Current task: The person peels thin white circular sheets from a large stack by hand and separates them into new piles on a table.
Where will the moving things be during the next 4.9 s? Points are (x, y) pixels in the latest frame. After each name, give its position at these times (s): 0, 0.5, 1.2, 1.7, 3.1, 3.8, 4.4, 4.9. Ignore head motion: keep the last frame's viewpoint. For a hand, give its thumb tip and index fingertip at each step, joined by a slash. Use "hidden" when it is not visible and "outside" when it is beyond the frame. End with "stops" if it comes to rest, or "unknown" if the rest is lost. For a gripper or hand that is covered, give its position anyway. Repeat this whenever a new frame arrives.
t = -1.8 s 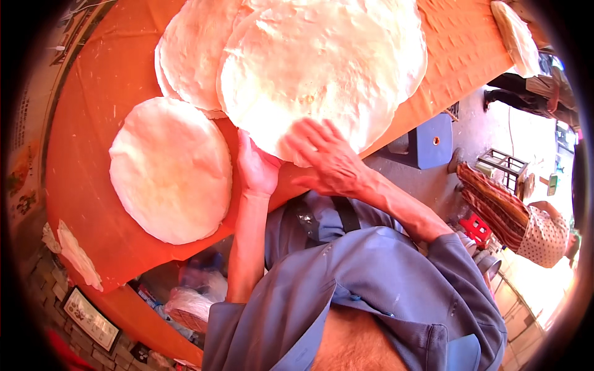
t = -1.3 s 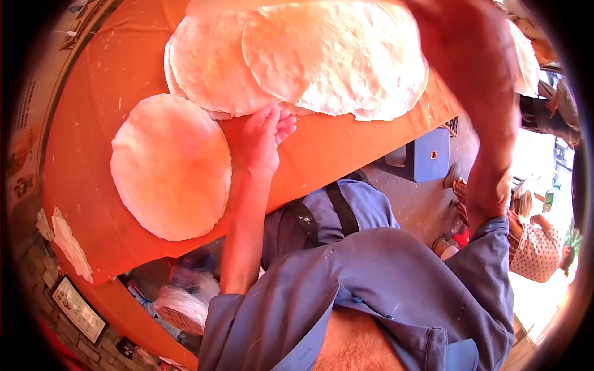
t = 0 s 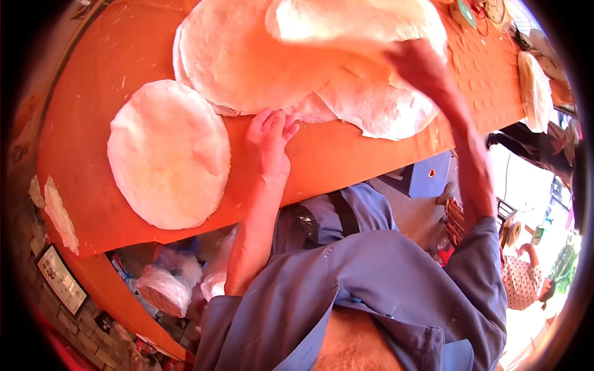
bunch of thin white round sheets: (265, 56) (261, 52) (304, 50) (314, 99) (324, 91) (308, 93) (326, 129) (316, 93)
left hand: (276, 114)/(275, 108) (257, 101)/(256, 102) (326, 93)/(316, 79) (262, 143)/(261, 137) (284, 151)/(287, 138) (301, 163)/(298, 150) (220, 136)/(240, 117) (259, 128)/(248, 115)
right hand: (392, 50)/(400, 53) (386, 42)/(392, 43) unknown

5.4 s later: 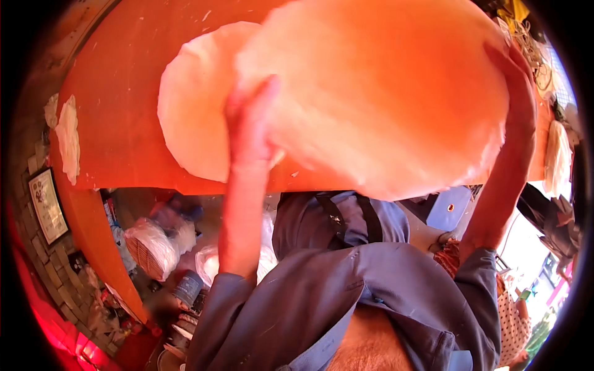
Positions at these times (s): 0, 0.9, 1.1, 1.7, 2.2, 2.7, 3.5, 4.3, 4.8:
bunch of thin white round sheets: (376, 93) (240, 96) stops
bunch of thin white round sheets: hidden (454, 74) (454, 74) (456, 60) (450, 58) (454, 53) (451, 96) (449, 88) (453, 53)
left hand: (274, 81)/(266, 66) (180, 141)/(174, 133) (169, 149)/(159, 148) (375, 119)/(373, 107) (420, 86)/(418, 86) (448, 80)/(448, 88) (399, 93)/(388, 87) (435, 118)/(443, 124) (420, 73)/(416, 72)
right hand: (490, 46)/(480, 33) (311, 88)/(316, 80) (430, 98)/(447, 84) (493, 103)/(491, 96) (473, 108)/(471, 101) (451, 115)/(463, 94) (510, 81)/(506, 78) (458, 156)/(463, 134) (541, 105)/(543, 101)

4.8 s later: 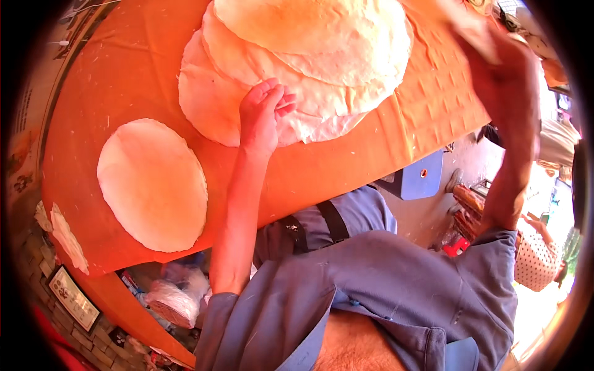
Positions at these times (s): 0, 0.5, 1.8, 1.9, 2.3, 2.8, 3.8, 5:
bunch of thin white round sheets: (311, 32) (295, 10) (289, 19) (279, 25) (277, 22) (288, 58) (285, 59) (317, 83)
left hand: (277, 86)/(279, 83) (263, 42)/(259, 42) (255, 56)/(257, 55) (260, 50)/(262, 51) (275, 44)/(272, 51) (261, 109)/(264, 113) (263, 112)/(279, 104) (275, 115)/(277, 106)
right hand: (448, 30)/(454, 20) outside outside (322, 18)/(318, 21) outside unknown

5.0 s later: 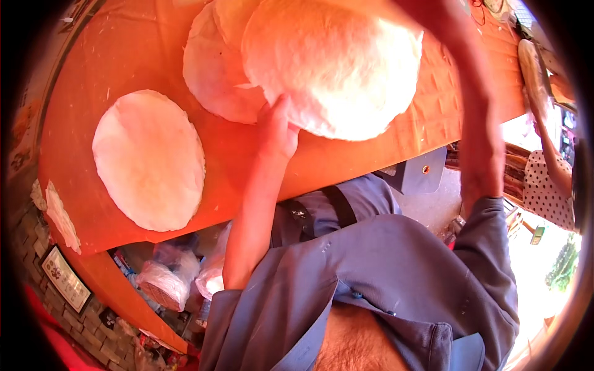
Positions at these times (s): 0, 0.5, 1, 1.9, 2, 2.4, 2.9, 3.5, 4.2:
bunch of thin white round sheets: (329, 67) (324, 67) (315, 81) (291, 82) (286, 81) (284, 88) (146, 163) stops
bunch of thin white round sheets: hidden hidden hidden hidden hidden hidden (312, 32) (312, 32) (343, 23)
left hand: (285, 94)/(287, 85) (250, 112)/(267, 101) (236, 117)/(261, 104) (207, 120)/(212, 108) (213, 117)/(215, 106) (206, 117)/(205, 109) (118, 213)/(117, 205) (128, 218)/(124, 217) (232, 135)/(227, 122)
right hand: outside (352, 108)/(348, 106) (308, 155)/(300, 136) (366, 48)/(367, 41) (362, 51)/(364, 39) (374, 26)/(368, 17) (164, 114)/(166, 106) (238, 103)/(235, 74) (384, 78)/(376, 65)

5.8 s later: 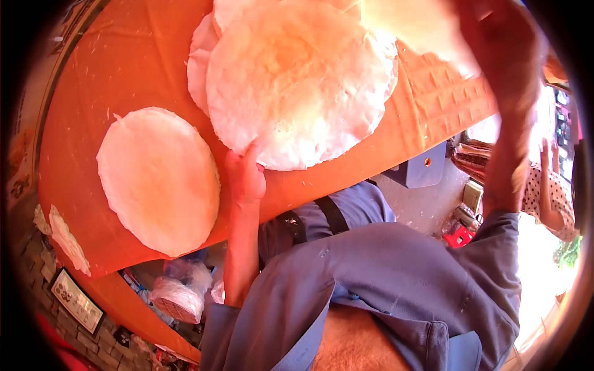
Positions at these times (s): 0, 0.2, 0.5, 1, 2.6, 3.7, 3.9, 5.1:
bunch of thin white round sheets: (297, 83) (288, 89) (287, 96) (289, 59) (301, 14) (283, 14) (274, 26) (285, 53)
left hand: (249, 145)/(253, 134) (242, 150)/(252, 140) (221, 155)/(235, 133) (225, 106)/(260, 86) (339, 84)/(342, 76) (245, 51)/(254, 54) (238, 68)/(236, 65) (230, 93)/(238, 86)
right hand: (407, 17)/(403, 8) (296, 153)/(292, 146) (312, 172)/(313, 166) (339, 107)/(332, 106) unknown

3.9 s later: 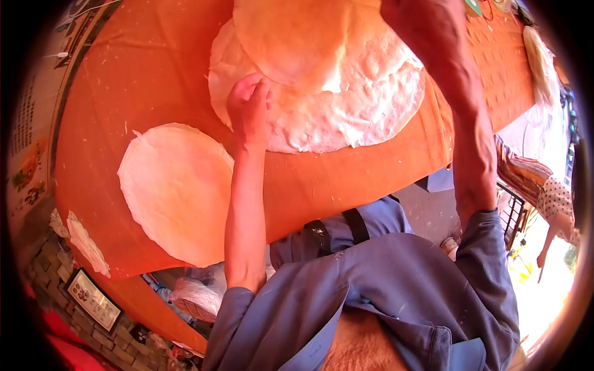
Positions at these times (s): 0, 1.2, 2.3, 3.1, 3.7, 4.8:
bunch of thin white round sheets: (292, 42) (302, 66) (286, 90) (299, 84) (294, 87) (275, 106)
left hand: (256, 84)/(252, 79) (250, 110)/(256, 101) (259, 151)/(242, 132) (269, 142)/(257, 127) (267, 141)/(260, 127) (224, 134)/(204, 102)

